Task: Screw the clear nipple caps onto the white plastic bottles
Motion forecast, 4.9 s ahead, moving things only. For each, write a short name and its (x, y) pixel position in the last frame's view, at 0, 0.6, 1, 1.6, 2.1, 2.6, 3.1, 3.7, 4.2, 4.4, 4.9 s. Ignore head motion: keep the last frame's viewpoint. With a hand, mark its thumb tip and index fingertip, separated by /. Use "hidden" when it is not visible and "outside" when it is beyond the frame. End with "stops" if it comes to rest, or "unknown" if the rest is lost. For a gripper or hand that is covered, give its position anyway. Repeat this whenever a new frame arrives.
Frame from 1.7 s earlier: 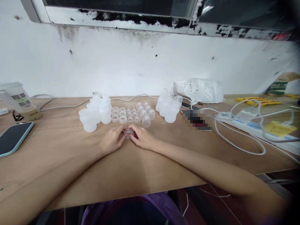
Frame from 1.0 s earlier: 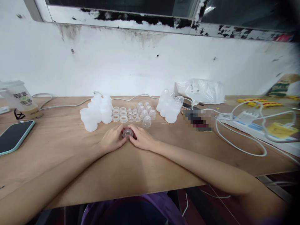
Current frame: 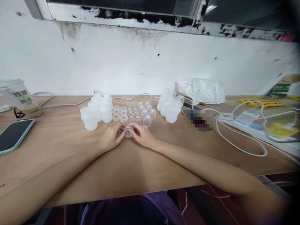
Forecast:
clear screw ring with nipple: (128, 132) (129, 133) (128, 131) (129, 132) (128, 132) (136, 124) (135, 123) (135, 120) (135, 119) (134, 124) (134, 126)
white plastic bottle: (90, 120) (90, 120) (90, 120) (90, 120) (90, 120) (90, 117) (119, 122) (119, 123) (121, 125) (122, 127) (122, 128)
left hand: (127, 131)/(127, 129) (127, 131)/(126, 130) (126, 131)/(126, 129) (126, 131)/(126, 130) (127, 133)/(123, 125) (97, 114)/(85, 106) (124, 130)/(121, 120) (122, 131)/(117, 120) (122, 131)/(120, 120) (123, 133)/(121, 122) (122, 134)/(122, 122)
right hand: (130, 130)/(127, 129) (130, 130)/(129, 132) (131, 130)/(129, 129) (131, 130)/(130, 130) (130, 129)/(126, 128) (134, 124)/(130, 118) (134, 124)/(131, 118) (137, 121)/(136, 117) (136, 124)/(137, 117) (133, 130)/(135, 120) (133, 131)/(132, 122)

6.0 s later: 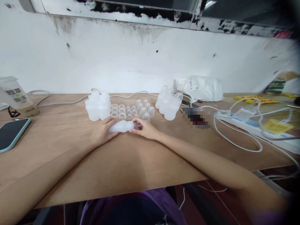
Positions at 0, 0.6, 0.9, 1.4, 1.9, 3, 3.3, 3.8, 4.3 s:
clear screw ring with nipple: (132, 126) (133, 126) (132, 125) (134, 126) (133, 126) (129, 116) (128, 115) (126, 114) (129, 117)
white plastic bottle: (120, 127) (121, 128) (121, 126) (123, 127) (122, 128) (118, 121) (118, 121) (117, 121) (119, 123)
clear dome cover: (146, 117) (146, 117) (146, 117) (146, 117) (146, 117) (145, 118) (136, 126) (142, 114) (136, 116)
left hand: (120, 131)/(122, 121) (120, 132)/(123, 121) (121, 131)/(122, 120) (120, 130)/(123, 120) (123, 133)/(123, 121) (121, 128)/(117, 117) (120, 127)/(117, 117) (120, 127)/(117, 117) (122, 128)/(119, 115)
right hand: (131, 131)/(132, 126) (131, 131)/(133, 128) (130, 131)/(129, 121) (132, 122)/(135, 131) (131, 131)/(131, 124) (145, 114)/(145, 112) (134, 127)/(134, 120) (145, 111)/(140, 117) (141, 115)/(137, 115)

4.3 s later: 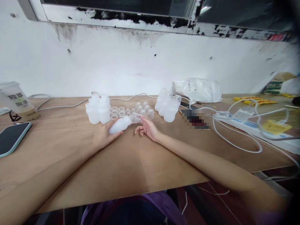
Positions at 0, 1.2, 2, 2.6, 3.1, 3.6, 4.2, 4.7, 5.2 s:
clear screw ring with nipple: (129, 120) (132, 126) (179, 107) (180, 107) (183, 107) stops
white plastic bottle: (119, 126) (121, 132) (177, 121) (177, 118) stops
clear dome cover: (135, 118) (138, 124) (180, 101) (183, 102) (186, 104) stops
clear silicone nipple: hidden hidden (129, 119) (129, 119) (129, 119) (129, 119) (130, 117) (131, 127) (131, 121)
left hand: (122, 131)/(119, 118) (124, 138)/(126, 126) (127, 137)/(129, 124) (127, 137)/(129, 124) (125, 139)/(126, 127) (125, 139)/(126, 127) (124, 127)/(125, 120) (124, 128)/(124, 117) (124, 127)/(123, 118)
right hand: (140, 117)/(137, 117) (134, 132)/(134, 122) (176, 116)/(182, 105) (175, 113)/(185, 100) (131, 138)/(127, 127) (131, 138)/(126, 128) (130, 117)/(129, 114) (131, 128)/(130, 125) (131, 123)/(131, 121)

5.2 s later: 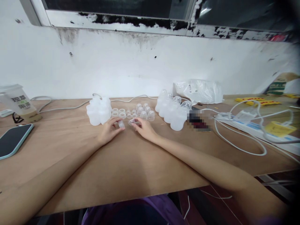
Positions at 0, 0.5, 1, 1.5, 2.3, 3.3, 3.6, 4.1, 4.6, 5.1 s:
clear screw ring: (121, 125) (122, 126) (122, 127) (125, 127) (126, 127) (128, 131) stops
clear silicone nipple: (132, 122) (132, 122) (131, 122) (127, 125) (127, 127) (128, 130) stops
left hand: (124, 128)/(123, 120) (124, 129)/(124, 120) (125, 131)/(126, 121) (127, 132)/(127, 120) (127, 132)/(128, 120) (126, 131)/(125, 129) stops
right hand: (132, 125)/(132, 122) (133, 124)/(132, 120) (134, 124)/(129, 118) (132, 128)/(126, 127) (130, 130)/(126, 127) (129, 130)/(126, 128) (129, 130)/(128, 130) (130, 130)/(128, 130) (130, 131)/(127, 129) (130, 133)/(127, 129)

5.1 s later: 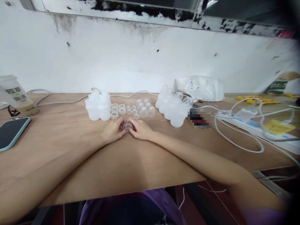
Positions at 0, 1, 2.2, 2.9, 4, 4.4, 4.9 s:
clear screw ring: (127, 126) (127, 125) (132, 119) (134, 116) (131, 122) (129, 126) (134, 124)
clear silicone nipple: (127, 126) (127, 125) (133, 120) (135, 117) (134, 122) (132, 126) (136, 123)
white plastic bottle: (105, 110) (105, 110) (114, 117) (121, 118) (119, 125) (114, 130) (123, 126)
left hand: (127, 129)/(125, 126) (124, 125)/(125, 123) (117, 116)/(112, 104) (125, 125)/(120, 111) (121, 131)/(124, 121) (117, 128)/(120, 133) (124, 130)/(124, 118)
right hand: (130, 128)/(127, 124) (127, 126)/(124, 122) (132, 117)/(129, 115) (136, 114)/(134, 110) (135, 126)/(129, 123) (132, 130)/(127, 125) (133, 123)/(132, 123)

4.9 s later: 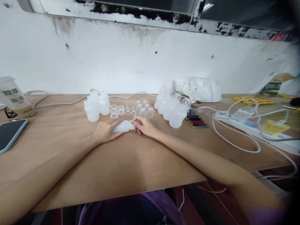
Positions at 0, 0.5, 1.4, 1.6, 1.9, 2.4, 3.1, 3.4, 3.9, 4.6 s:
clear screw ring: (133, 125) (133, 127) (132, 123) (132, 123) (132, 124) (130, 121) (128, 116) (127, 115) (128, 115) (130, 118)
clear silicone nipple: (135, 124) (135, 124) (135, 122) (135, 121) (135, 120) (135, 119) (132, 114) (131, 113) (132, 114) (134, 117)
white plastic bottle: (122, 128) (123, 129) (123, 126) (123, 125) (123, 127) (121, 124) (118, 121) (118, 121) (119, 121) (120, 124)
clear dome cover: (150, 112) (150, 112) (150, 112) (150, 112) (150, 112) (149, 113) (135, 123) (140, 116) (135, 115) (135, 117)
left hand: (123, 132)/(124, 119) (124, 133)/(125, 121) (124, 131)/(124, 118) (123, 130)/(125, 118) (123, 131)/(124, 120) (122, 130)/(120, 118) (121, 126)/(118, 117) (121, 125)/(117, 116) (121, 126)/(118, 115) (123, 129)/(119, 118)
right hand: (132, 124)/(131, 124) (133, 121)/(133, 128) (129, 124)/(131, 123) (130, 117)/(131, 123) (132, 116)/(132, 125) (149, 115)/(149, 108) (131, 126)/(129, 125) (141, 111)/(137, 113) (139, 112)/(136, 112) (132, 122)/(132, 113)

